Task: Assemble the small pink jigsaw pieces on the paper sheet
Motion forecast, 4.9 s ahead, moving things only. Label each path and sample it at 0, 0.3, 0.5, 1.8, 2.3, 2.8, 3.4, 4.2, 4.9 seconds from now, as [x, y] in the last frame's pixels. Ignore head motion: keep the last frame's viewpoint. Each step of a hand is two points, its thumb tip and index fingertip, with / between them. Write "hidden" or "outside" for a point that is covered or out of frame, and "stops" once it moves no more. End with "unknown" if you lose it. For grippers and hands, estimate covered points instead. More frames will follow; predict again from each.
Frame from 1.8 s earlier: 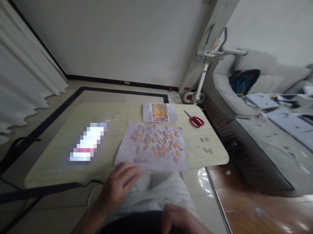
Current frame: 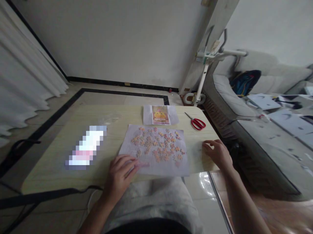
small pink jigsaw piece: [204, 143] [203, 144] [180, 160] [157, 171] [157, 172] [151, 173] [157, 179] [157, 181] [159, 181]
left hand: [137, 165]/[139, 162] [146, 167]/[148, 164] [153, 172]/[155, 169] [153, 170]/[155, 168] [153, 171]/[156, 169] [150, 173]/[150, 168] [154, 179]/[154, 177] [156, 180]/[156, 181] [160, 183]/[157, 180]
right hand: [204, 144]/[203, 143] [202, 143]/[205, 145] [183, 158]/[185, 160] [161, 171]/[160, 170] [162, 173]/[161, 170] [166, 173]/[164, 174] [160, 180]/[161, 182] [160, 182]/[161, 185] [162, 181]/[162, 184]

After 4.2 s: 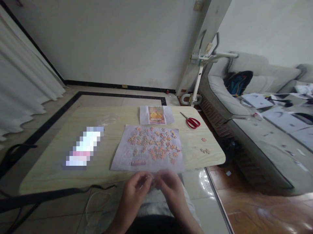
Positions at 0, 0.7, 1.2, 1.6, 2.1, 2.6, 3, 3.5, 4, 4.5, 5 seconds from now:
small pink jigsaw piece: [153, 177] [155, 177] [158, 174] [159, 173] [157, 172] [157, 172] [157, 175] [156, 176] [157, 176] [158, 181] [158, 179]
left hand: [152, 176]/[152, 178] [156, 178]/[154, 177] [158, 175]/[154, 175] [157, 171]/[157, 170] [153, 172]/[154, 167] [153, 171]/[155, 169] [154, 172]/[156, 177] [152, 174]/[154, 176] [153, 176]/[154, 179] [154, 177]/[156, 180] [154, 176]/[154, 183]
right hand: [156, 177]/[157, 181] [158, 177]/[158, 180] [161, 177]/[160, 176] [162, 175]/[162, 172] [162, 173]/[160, 171] [162, 175]/[159, 172] [160, 177]/[156, 174] [160, 178]/[157, 175] [158, 182]/[158, 175] [159, 179]/[162, 174] [162, 178]/[161, 173]

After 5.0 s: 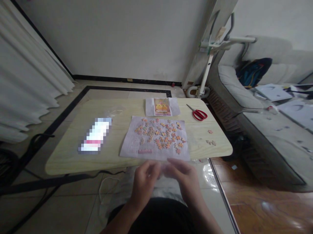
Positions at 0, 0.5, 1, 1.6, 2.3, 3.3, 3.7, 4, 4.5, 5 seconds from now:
small pink jigsaw piece: [164, 166] [175, 166] [188, 164] [218, 166] [210, 153] [168, 154] [167, 158] [167, 162] [167, 159] [164, 156]
small pink jigsaw piece: [210, 132] [210, 132] [210, 132] [211, 131] [194, 137] [163, 153] [162, 157] [161, 162] [161, 159] [158, 156]
left hand: [159, 163]/[160, 170] [174, 164]/[173, 173] [180, 160]/[180, 167] [214, 132]/[210, 133] [196, 136]/[196, 136] [161, 153]/[163, 150] [160, 157]/[161, 156] [160, 161]/[160, 162] [160, 159]/[160, 160] [156, 156]/[158, 155]
right hand: [167, 164]/[167, 161] [178, 165]/[180, 165] [190, 164]/[192, 163] [222, 166]/[223, 166] [217, 155]/[218, 154] [169, 152]/[173, 151] [168, 156]/[172, 155] [167, 160]/[170, 159] [169, 158]/[171, 158] [166, 153]/[168, 153]

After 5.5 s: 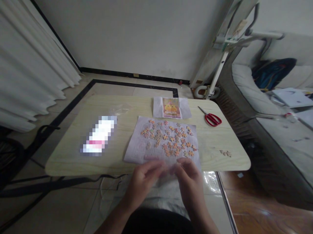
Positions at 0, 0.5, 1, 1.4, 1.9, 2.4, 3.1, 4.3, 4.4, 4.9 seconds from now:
small pink jigsaw piece: [174, 167] [172, 167] [174, 168] [175, 170] [184, 166] [182, 164] [182, 163] [168, 155] [168, 155] [173, 158]
small pink jigsaw piece: [165, 166] [164, 166] [165, 166] [163, 167] [142, 146] [140, 145] hidden hidden hidden hidden
left hand: [163, 167]/[165, 165] [163, 168]/[166, 165] [165, 168]/[167, 169] [162, 168]/[164, 168] [142, 149]/[141, 146] [141, 147]/[139, 143] [149, 160]/[149, 155] [146, 161]/[150, 158] [146, 161]/[150, 158] [150, 162]/[154, 158]
right hand: [176, 164]/[178, 163] [174, 165]/[176, 165] [176, 166]/[177, 167] [177, 168]/[178, 170] [184, 166]/[185, 167] [184, 165]/[185, 165] [183, 163]/[184, 163] [170, 158]/[168, 156] [171, 158]/[169, 156] [178, 161]/[173, 156]

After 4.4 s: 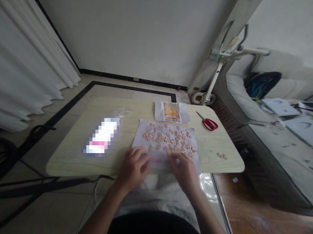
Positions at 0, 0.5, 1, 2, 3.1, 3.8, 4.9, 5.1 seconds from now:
left hand: [148, 162]/[152, 159] [152, 163]/[156, 160] [171, 177]/[176, 168] [151, 162]/[153, 157] [154, 162]/[156, 158] stops
right hand: [172, 160]/[170, 158] [178, 163]/[174, 158] [175, 163]/[172, 162] [175, 163]/[173, 161] [176, 166]/[172, 162] [170, 163]/[166, 161] [161, 160]/[162, 165] [161, 161]/[160, 165]

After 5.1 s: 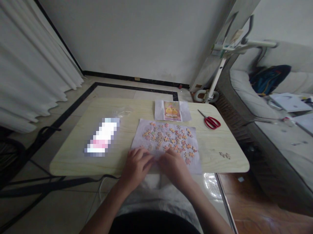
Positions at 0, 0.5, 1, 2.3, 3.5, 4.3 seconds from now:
right hand: [161, 160]/[160, 165] [192, 155]/[194, 157] [186, 155]/[184, 155] [160, 161]/[160, 166] [158, 160]/[157, 163] [159, 161]/[157, 163]

